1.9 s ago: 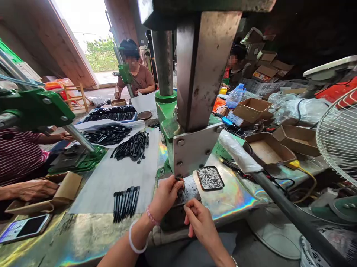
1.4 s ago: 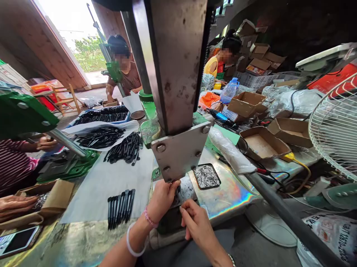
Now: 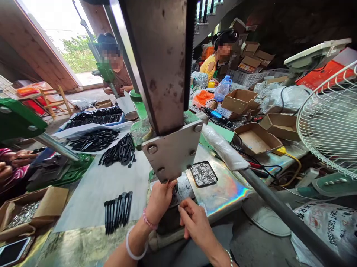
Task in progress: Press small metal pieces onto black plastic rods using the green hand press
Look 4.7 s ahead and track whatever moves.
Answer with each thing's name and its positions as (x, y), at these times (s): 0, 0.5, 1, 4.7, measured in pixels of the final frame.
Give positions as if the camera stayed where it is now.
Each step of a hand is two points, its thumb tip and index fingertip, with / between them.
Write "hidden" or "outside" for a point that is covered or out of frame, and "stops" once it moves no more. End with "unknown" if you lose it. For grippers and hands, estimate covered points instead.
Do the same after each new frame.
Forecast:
black plastic rod: (176, 189) (176, 188) (176, 187) (125, 219)
left hand: (174, 180)/(176, 183) (175, 179)/(176, 183) (176, 183)/(177, 187) (132, 218)/(138, 218)

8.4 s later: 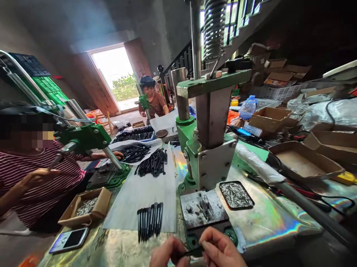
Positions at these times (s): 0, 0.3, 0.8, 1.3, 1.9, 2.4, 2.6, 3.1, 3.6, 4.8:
black plastic rod: (190, 253) (185, 249) (178, 243) (180, 245) (173, 241) (185, 239) (184, 239) (182, 240) (183, 209) (209, 202)
small metal piece: hidden hidden hidden hidden (235, 203) (201, 257) (196, 255) (199, 253) (198, 222) hidden

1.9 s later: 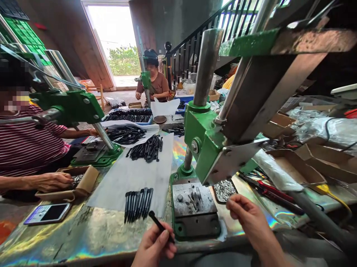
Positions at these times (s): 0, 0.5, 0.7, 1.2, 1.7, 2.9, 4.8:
black plastic rod: (161, 227) (173, 226) (173, 226) (171, 227) (176, 199) (201, 194) (203, 188)
small metal piece: (228, 199) (189, 246) (186, 244) (188, 242) (190, 212) hidden hidden
left hand: (168, 230)/(171, 232) (176, 227)/(180, 229) (175, 226)/(180, 229) (179, 231)/(182, 233) (183, 201)/(184, 203) (200, 186)/(202, 192) (201, 192)/(202, 194)
right hand: (227, 200)/(228, 205) (190, 246)/(190, 249) (187, 243)/(190, 248) (188, 241)/(190, 244) (204, 216)/(203, 222) (204, 213)/(203, 221) unknown

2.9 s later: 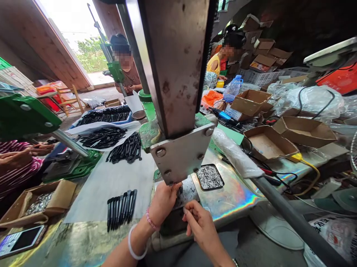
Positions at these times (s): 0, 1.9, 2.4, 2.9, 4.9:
black plastic rod: (181, 189) (184, 182) (182, 182) (165, 202) hidden
hand press lever with red knob: (276, 199) hidden hidden (269, 190) (269, 190)
left hand: (179, 182)/(182, 187) (182, 187)/(183, 188) (180, 187)/(182, 187) (171, 202)/(176, 209) (146, 146)/(143, 145)

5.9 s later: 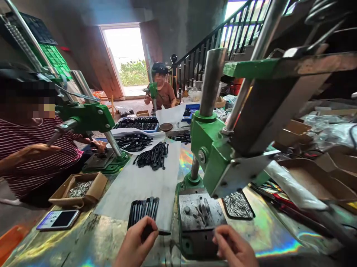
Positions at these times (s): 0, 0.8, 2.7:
black plastic rod: (158, 232) (169, 239) (196, 247)
left hand: (158, 229)/(156, 233) (169, 238)/(171, 240) (204, 252)/(205, 250)
right hand: (222, 228)/(219, 232) (236, 199)/(237, 204) outside/(213, 266)

